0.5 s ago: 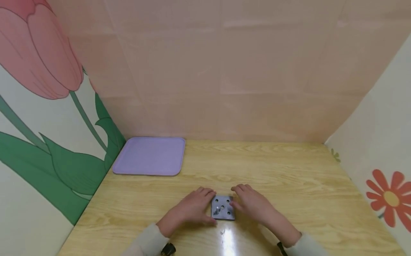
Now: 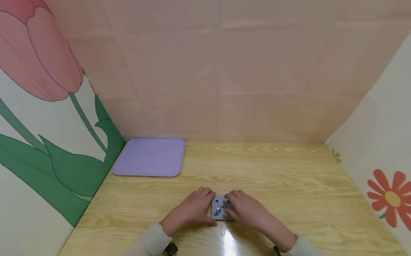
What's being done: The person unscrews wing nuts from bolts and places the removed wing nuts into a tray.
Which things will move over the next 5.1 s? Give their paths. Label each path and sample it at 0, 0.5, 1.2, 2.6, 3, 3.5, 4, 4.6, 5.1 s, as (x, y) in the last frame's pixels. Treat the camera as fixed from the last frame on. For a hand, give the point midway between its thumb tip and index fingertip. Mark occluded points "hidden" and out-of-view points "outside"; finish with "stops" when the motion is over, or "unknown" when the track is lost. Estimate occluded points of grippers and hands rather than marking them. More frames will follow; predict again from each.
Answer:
silver wing nut: (217, 212) (217, 212) (219, 211) hidden hidden hidden hidden (227, 208) (228, 208)
left hand: (224, 208) (223, 210) (224, 209) (230, 199) stops
right hand: (233, 204) (228, 210) (229, 213) (231, 209) (234, 210) (235, 211) (235, 212) (234, 212) (238, 209)

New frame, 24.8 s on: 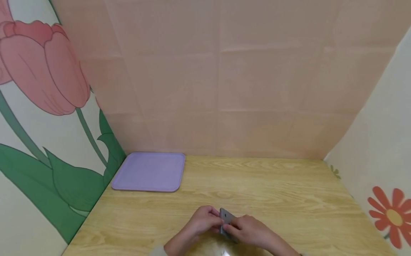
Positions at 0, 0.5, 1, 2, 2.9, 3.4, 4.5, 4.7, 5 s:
right hand: (235, 232) (234, 232) (237, 225) (236, 232) (234, 233) (239, 224) (238, 230) (238, 230) (235, 230)

